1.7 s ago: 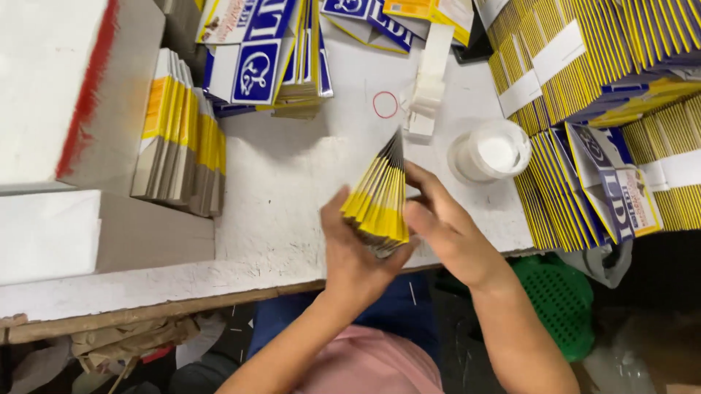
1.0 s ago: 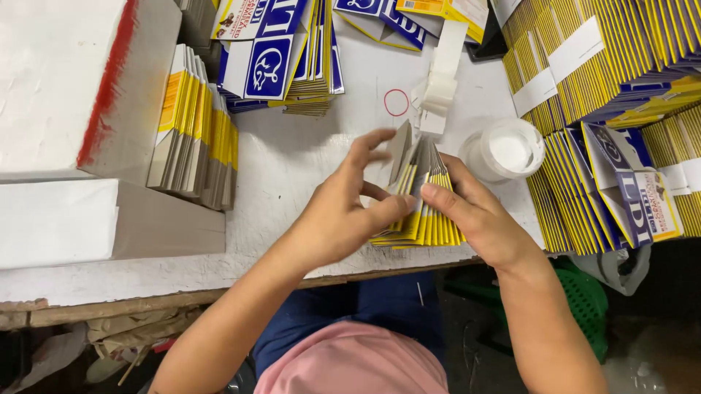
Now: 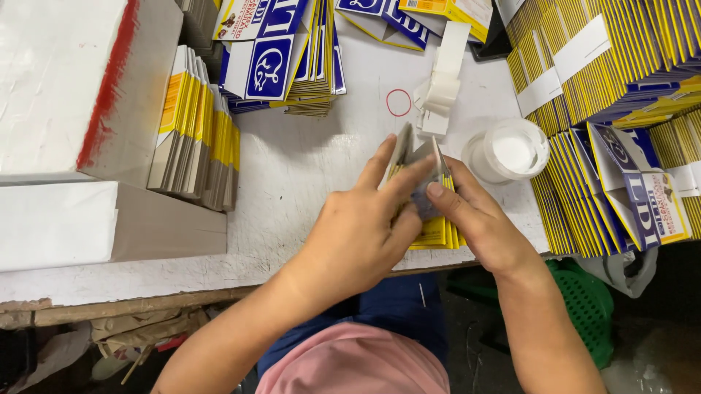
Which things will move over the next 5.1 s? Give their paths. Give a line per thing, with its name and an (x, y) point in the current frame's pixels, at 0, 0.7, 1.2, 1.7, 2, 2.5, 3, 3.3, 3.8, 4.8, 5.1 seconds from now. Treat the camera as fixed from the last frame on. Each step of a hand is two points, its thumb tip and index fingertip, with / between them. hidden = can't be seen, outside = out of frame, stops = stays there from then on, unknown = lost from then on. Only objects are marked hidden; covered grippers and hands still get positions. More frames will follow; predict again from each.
bunch of flat yellow and blue cartons: (429, 206) (424, 202) (349, 246) (436, 353) (580, 324) outside (643, 170) (649, 182) (648, 175) (628, 170) (629, 171)
left hand: (421, 214)/(425, 164) (349, 211)/(352, 151) (259, 272)/(262, 173) (465, 300)/(491, 247) (469, 250)/(526, 225) (692, 215)/(662, 153) (499, 191)/(494, 151) (440, 226)/(441, 192) (398, 245)/(399, 210) (364, 261)/(367, 232) (400, 261)/(400, 229)
right hand: (435, 185)/(420, 158) (434, 211)/(424, 157) (442, 249)/(415, 201) (461, 314)/(437, 290) (628, 313)/(606, 258) outside (654, 226)/(638, 238) (691, 243)/(629, 271) (578, 191)/(628, 183) (605, 168)/(648, 148) (604, 165)/(658, 143)

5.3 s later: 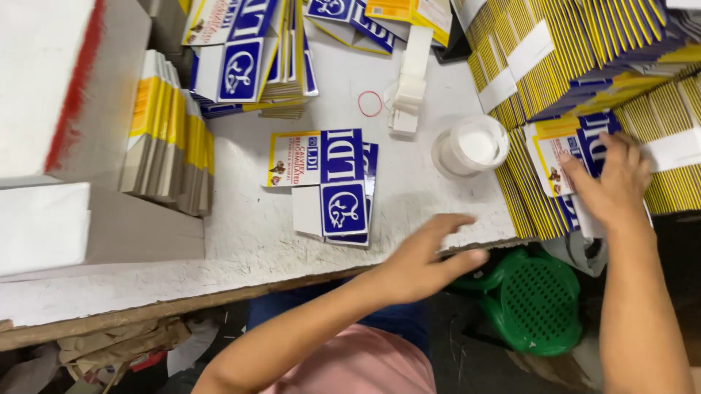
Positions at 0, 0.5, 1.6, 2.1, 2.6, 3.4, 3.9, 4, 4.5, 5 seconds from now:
bunch of flat yellow and blue cartons: (578, 159) (579, 161) (624, 154) (575, 141) stops
bunch of flat yellow and blue cartons: (248, 46) (248, 46) (248, 46) (248, 46) (231, 35) (222, 32) (265, 27) (323, 50) (319, 179) (380, 109)
left hand: (478, 255)/(465, 215) (572, 213)/(523, 182) (573, 132)/(504, 130) (473, 193)/(442, 128) (239, 116)/(222, 68) (250, 119)/(210, 60) (224, 164)/(186, 128) (210, 173)/(183, 138) (294, 176)/(265, 148) (331, 261)/(320, 207)
right hand: (562, 161)/(605, 136) (583, 162)/(608, 140) (682, 202)/outside (607, 200)/(588, 174) (280, 43)/(293, 67) (236, 41)/(244, 46) (288, 53)/(303, 24) (341, 104)/(350, 74) (343, 194)/(364, 170) (350, 196)/(370, 164)

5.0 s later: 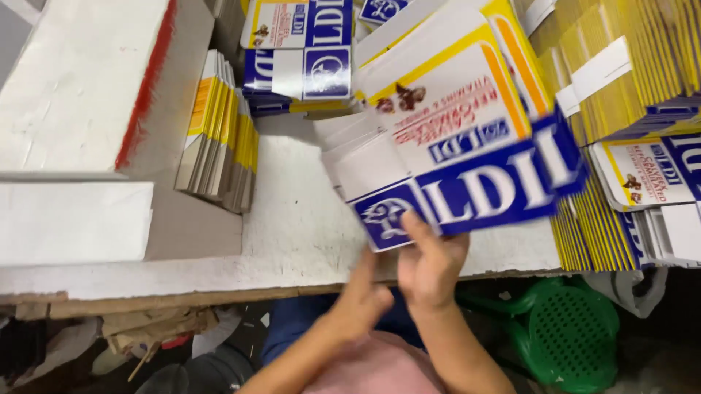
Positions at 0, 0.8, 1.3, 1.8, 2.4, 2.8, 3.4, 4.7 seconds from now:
bunch of flat yellow and blue cartons: (455, 137) (348, 222) (350, 234) (426, 223) (424, 220) (428, 220) (433, 218) (337, 216)
left hand: (381, 281)/(370, 222) (362, 250)/(338, 206) (358, 253)/(357, 234) (411, 266)/(384, 207) (413, 220)/(399, 178) (420, 220)/(419, 189) (431, 226)/(423, 173) (351, 243)/(342, 215)
right hand: (409, 219)/(432, 189) (449, 225)/(415, 217) (442, 214)/(421, 217) (425, 198)/(406, 171) (429, 201)/(410, 169) (435, 198)/(417, 163) (437, 195)/(417, 166) (460, 207)/(448, 149)

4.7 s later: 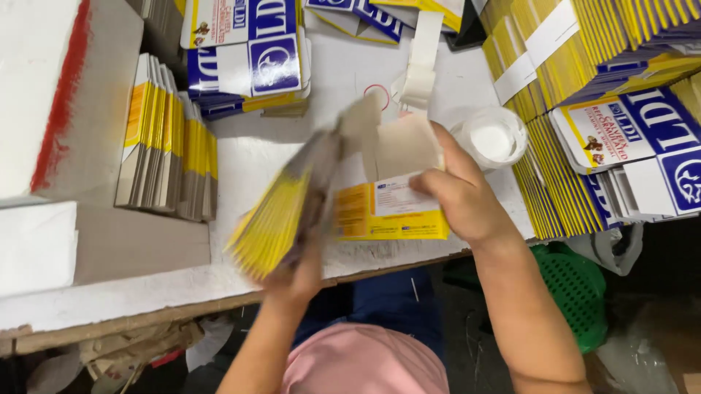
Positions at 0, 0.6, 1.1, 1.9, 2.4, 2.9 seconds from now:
bunch of flat yellow and blue cartons: (290, 208) (372, 200) (649, 161) (633, 154) (638, 151) (640, 153)
small stack of yellow and brown flat cartons: (392, 192) (324, 196) stops
thick bundle of yellow and blue cartons: (559, 192) (559, 192) (559, 192) (559, 192) (583, 165) (586, 167)
left hand: (308, 233)/(293, 206) (324, 230)/(316, 195) (348, 199)/(348, 163) (555, 223)/(510, 196) (623, 143)/(509, 156) (604, 151)/(524, 161)
right hand: (411, 182)/(394, 125) (443, 247)/(434, 212) (676, 215)/(680, 192) outside (665, 184)/(648, 167) (648, 190)/(669, 170)

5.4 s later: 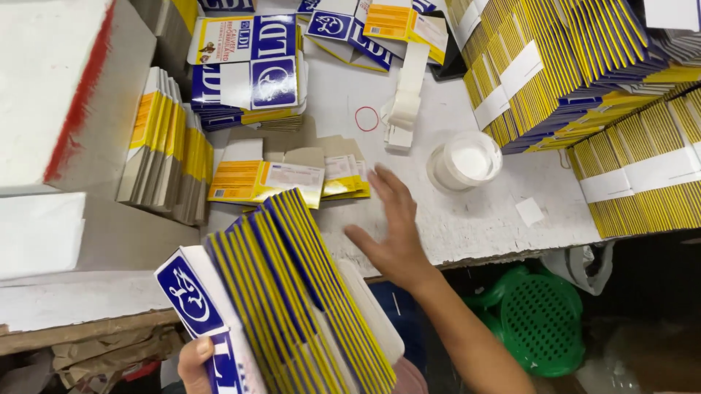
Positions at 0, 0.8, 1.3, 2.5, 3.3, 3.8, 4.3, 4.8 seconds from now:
thick bundle of yellow and blue cartons: (296, 306) (439, 218) (438, 203) (438, 215) (382, 250) (339, 212) (321, 211) (323, 224)
left hand: (234, 386)/(263, 328) (399, 269)/(351, 166) (414, 270)/(371, 168) (405, 278)/(357, 169) (351, 296)/(318, 222) (308, 265)/(256, 179) (303, 267)/(240, 171) (300, 271)/(246, 187)
right hand: (347, 233)/(371, 174) (452, 257)/(477, 178) (442, 263)/(445, 234) (437, 266)/(442, 239) (439, 236)/(424, 212) (348, 167)/(333, 75) (266, 158)/(243, 143) (271, 158)/(234, 154)

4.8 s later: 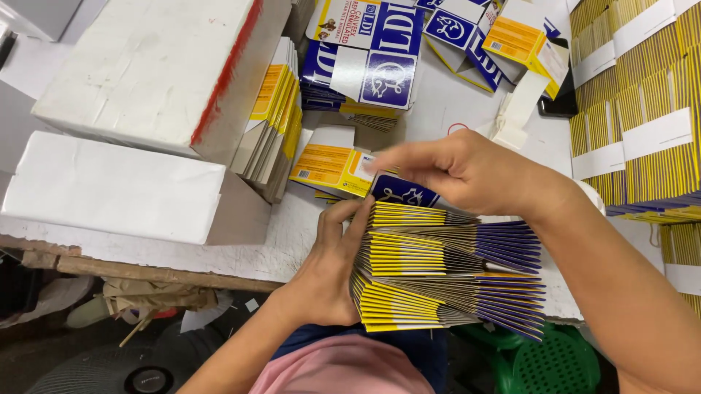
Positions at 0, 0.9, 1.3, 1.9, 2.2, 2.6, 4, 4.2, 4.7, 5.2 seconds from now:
thick bundle of yellow and blue cartons: (444, 265) (446, 279) (456, 234) (453, 257) (456, 252) (448, 259) (698, 298) (700, 296) (688, 294) (688, 294)
left hand: (383, 293)/(365, 198) (390, 301)/(380, 219) (407, 261)/(386, 189) (400, 276)/(385, 198) (390, 381)/(373, 199) (428, 324)/(372, 205) outside/(591, 238) outside/(589, 239) (640, 364)/(632, 310) (514, 299)/(519, 271)
right hand: (405, 179)/(371, 164) (422, 195)/(400, 166) (611, 274)/(609, 241) (454, 287)/(505, 246) (441, 283)/(469, 236) (440, 283)/(459, 240) outside outside outside outside

